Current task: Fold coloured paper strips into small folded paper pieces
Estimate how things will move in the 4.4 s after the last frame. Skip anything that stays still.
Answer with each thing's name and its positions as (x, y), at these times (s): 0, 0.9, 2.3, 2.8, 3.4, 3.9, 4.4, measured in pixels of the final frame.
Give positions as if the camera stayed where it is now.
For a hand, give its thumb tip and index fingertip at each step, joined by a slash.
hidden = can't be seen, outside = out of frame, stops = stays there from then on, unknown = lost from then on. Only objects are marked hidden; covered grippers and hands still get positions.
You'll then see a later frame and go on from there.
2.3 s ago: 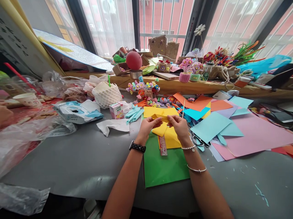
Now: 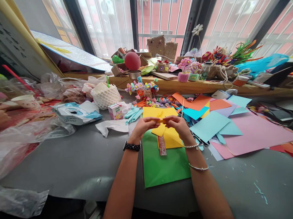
folded yellow paper strip: (161, 121) (161, 121) (161, 118) (161, 118) (159, 119) (156, 118) (153, 116)
left hand: (159, 123)/(160, 120) (160, 120)/(158, 120) (157, 118)/(157, 117) (157, 117)/(156, 118) (159, 119)/(158, 119) (159, 117)/(157, 121) (154, 114)/(154, 116)
right hand: (168, 122)/(164, 120) (164, 120)/(163, 119) (166, 119)/(165, 117) (167, 118)/(166, 118) (163, 121)/(162, 123) (160, 123)/(160, 125) (160, 124)/(159, 124)

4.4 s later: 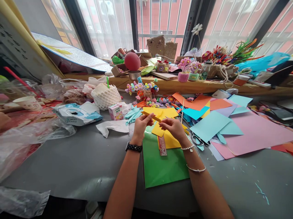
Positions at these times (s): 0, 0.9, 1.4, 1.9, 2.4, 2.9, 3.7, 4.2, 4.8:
left hand: (154, 114)/(154, 116) (153, 114)/(153, 115) (157, 118)/(157, 117) (160, 121)/(159, 118) (158, 121)/(159, 120) (154, 120)/(157, 119) (156, 118)/(157, 116) stops
right hand: (159, 124)/(159, 125) (162, 121)/(161, 124) (161, 122)/(161, 122) (162, 121)/(162, 123) (163, 120)/(162, 121) (164, 122)/(159, 119) (163, 120)/(161, 118) (162, 120)/(162, 122) (164, 118)/(163, 122)

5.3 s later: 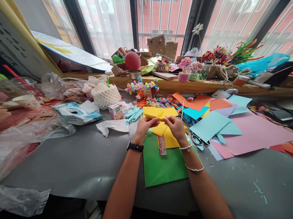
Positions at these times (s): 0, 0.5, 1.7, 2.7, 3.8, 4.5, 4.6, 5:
folded yellow paper strip: (155, 117) (142, 113) (137, 117) stops
folded yellow paper piece: (159, 129) (159, 129) (161, 127) (161, 120) (161, 124) (163, 125) stops
left hand: (159, 119)/(158, 119) (149, 114)/(148, 115) (160, 127)/(157, 121) (161, 119)/(160, 119) (162, 121)/(161, 123) (164, 124)/(164, 124) stops
right hand: (164, 118)/(164, 122) (173, 114)/(171, 119) (167, 121)/(167, 115) (163, 121)/(162, 119) (162, 121)/(160, 121) (163, 120)/(162, 122) stops

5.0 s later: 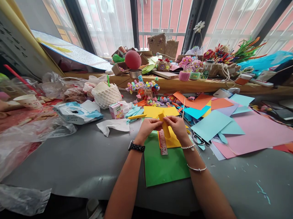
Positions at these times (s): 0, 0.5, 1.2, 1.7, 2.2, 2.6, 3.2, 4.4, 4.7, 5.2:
folded yellow paper piece: (164, 125) (163, 123) (161, 121) (160, 120) (161, 119) (159, 118) (158, 116) (158, 115) (158, 117) (161, 118)
left hand: (165, 123)/(165, 123) (164, 121)/(162, 121) (162, 118)/(161, 119) (160, 117)/(159, 118) (163, 120)/(160, 121) (161, 118)/(158, 119) (161, 118)/(158, 119) (161, 119)/(158, 120) (161, 119)/(159, 120) (156, 115)/(155, 116)

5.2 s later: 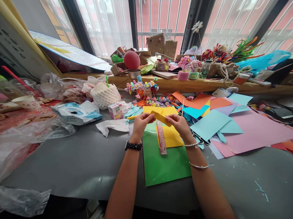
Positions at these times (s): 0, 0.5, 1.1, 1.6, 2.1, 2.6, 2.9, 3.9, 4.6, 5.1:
folded yellow paper piece: (160, 118) (164, 125) (162, 124) (161, 122) (162, 120) (162, 125) (162, 121) (162, 117) (152, 113) (153, 116)
left hand: (155, 115)/(154, 116) (161, 121)/(160, 122) (158, 121)/(157, 122) (157, 120)/(156, 121) (157, 118)/(156, 119) (162, 123)/(161, 125) (157, 120)/(157, 122) (154, 117)/(155, 119) (154, 115)/(152, 114) (154, 115)/(152, 115)
right hand: (166, 118)/(166, 120) (164, 122)/(163, 124) (165, 123)/(164, 125) (170, 121)/(168, 123) (168, 117)/(166, 118) (165, 123)/(164, 123) (169, 118)/(168, 119) (173, 115)/(172, 116) (172, 119)/(173, 121) (179, 124)/(177, 125)

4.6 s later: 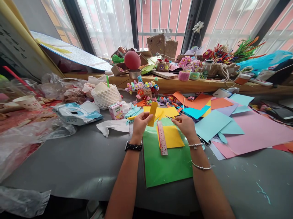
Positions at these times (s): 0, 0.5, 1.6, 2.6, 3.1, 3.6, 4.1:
left hand: (154, 115)/(153, 115) (155, 116)/(153, 115) (150, 111)/(155, 114) (153, 114)/(149, 114) stops
right hand: (172, 120)/(173, 122) (179, 124)/(177, 125) (176, 125)/(175, 125) (175, 122)/(175, 121) (172, 124)/(174, 123) stops

